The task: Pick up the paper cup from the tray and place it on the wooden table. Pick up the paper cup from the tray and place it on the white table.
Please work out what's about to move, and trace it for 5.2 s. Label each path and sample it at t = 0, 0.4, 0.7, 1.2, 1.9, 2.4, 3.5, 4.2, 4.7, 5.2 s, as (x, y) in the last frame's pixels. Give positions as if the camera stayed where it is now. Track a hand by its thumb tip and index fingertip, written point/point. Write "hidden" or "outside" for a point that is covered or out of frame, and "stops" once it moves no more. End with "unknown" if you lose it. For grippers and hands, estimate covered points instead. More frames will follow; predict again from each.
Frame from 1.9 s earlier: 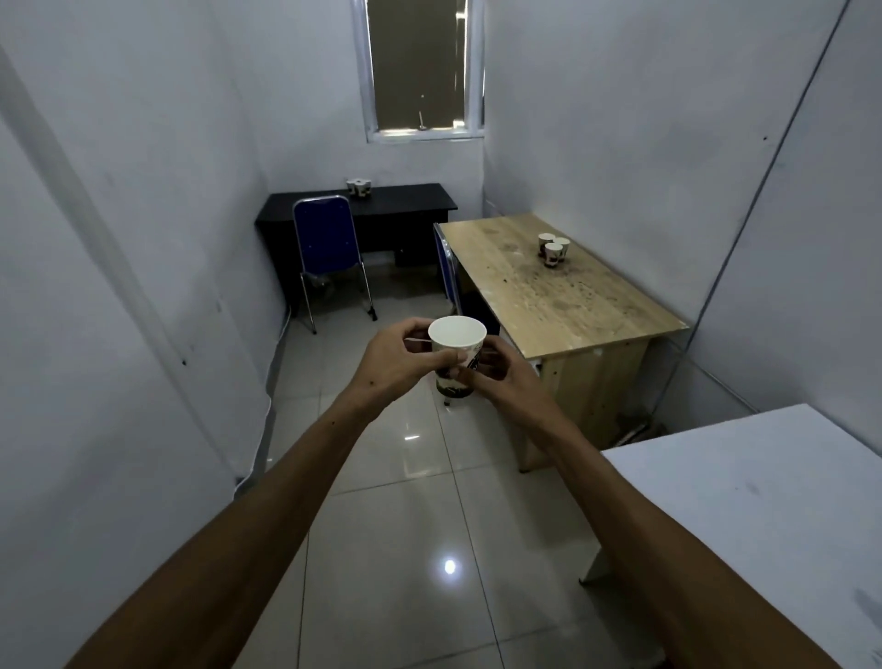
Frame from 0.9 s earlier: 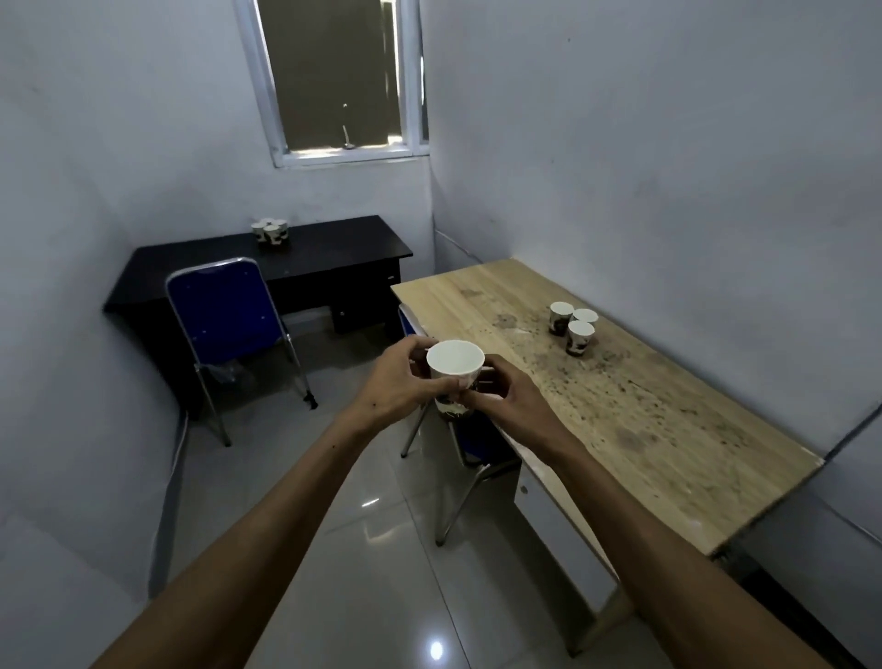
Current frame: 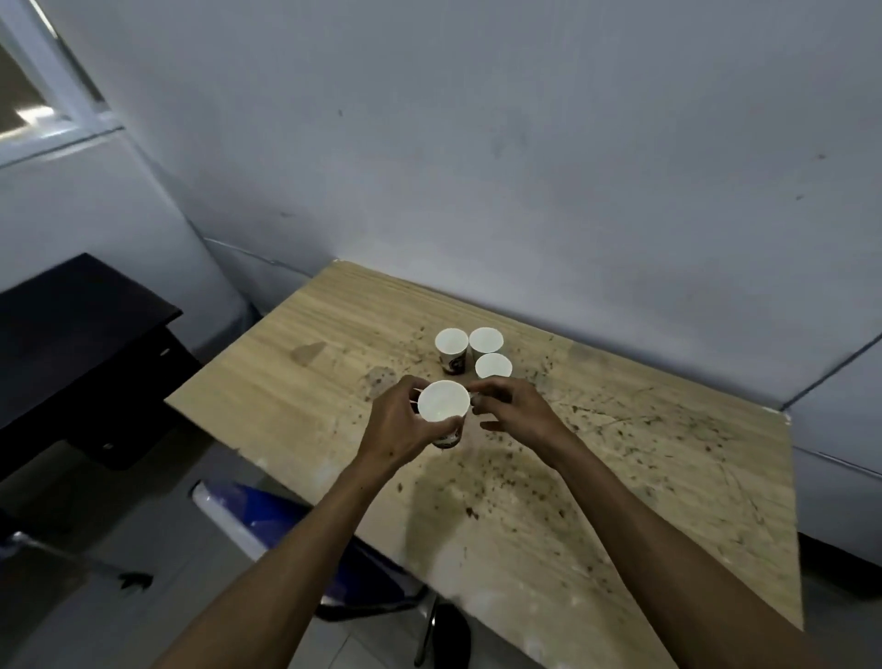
patterned paper cup: (444, 411) (450, 377) (453, 373) (456, 375) (465, 388) stops
left hand: (460, 422)/(432, 395) (465, 386)/(442, 366) (467, 382)/(441, 366) (475, 382)/(445, 368) (489, 391)/(489, 360) (680, 621)/(683, 531) unknown
right hand: (480, 403)/(465, 393) (498, 375)/(512, 363) (488, 377)/(506, 366) (486, 380)/(505, 369) (524, 396)/(546, 373) outside/(822, 624) unknown

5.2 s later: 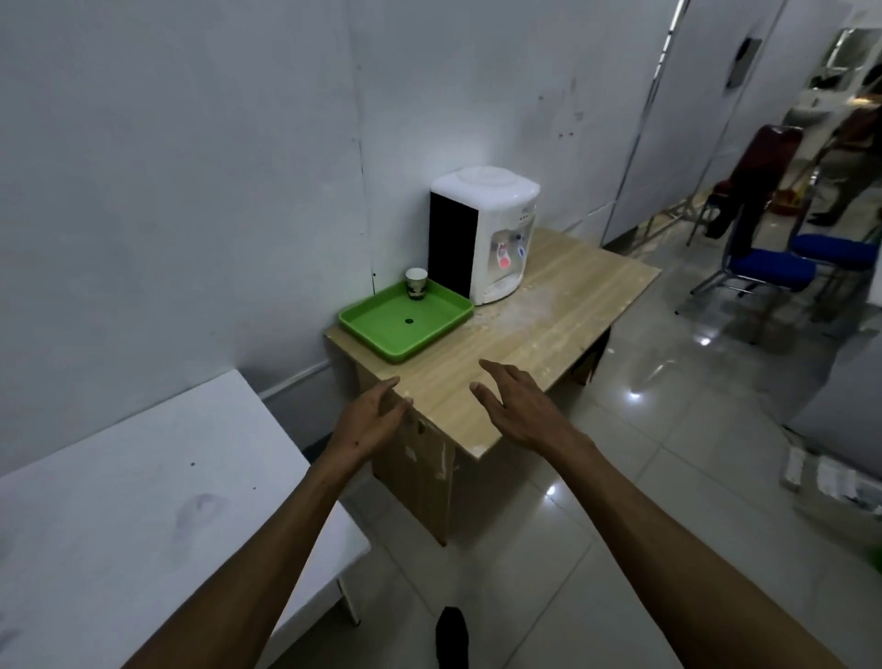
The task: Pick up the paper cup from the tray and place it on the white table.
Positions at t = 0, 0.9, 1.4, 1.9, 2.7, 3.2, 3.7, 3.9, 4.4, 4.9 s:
patterned paper cup: (416, 283) (416, 283) (414, 281) (415, 272) (390, 270) (324, 410) (68, 634) outside outside outside
left hand: (410, 399)/(400, 380) (423, 264)/(416, 266) (409, 263)/(401, 268) (409, 266)/(408, 270) (379, 261)/(383, 283) (314, 413)/(308, 441) outside outside outside outside
right hand: (476, 385)/(484, 361) (437, 257)/(441, 251) (416, 285)/(417, 268) (418, 273)/(417, 258) (400, 264)/(377, 245) (350, 401)/(285, 370) (76, 642)/outside outside outside outside

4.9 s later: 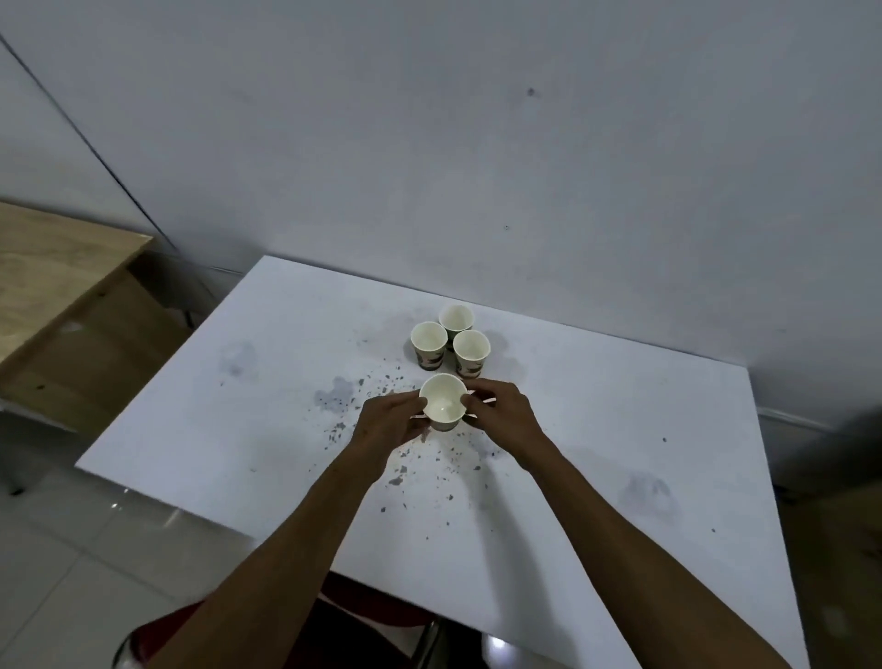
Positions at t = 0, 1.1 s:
patterned paper cup: (442, 401) (440, 371)
left hand: (423, 402)/(426, 396) (426, 371)/(427, 363)
right hand: (466, 400)/(458, 388) (454, 379)/(457, 379)

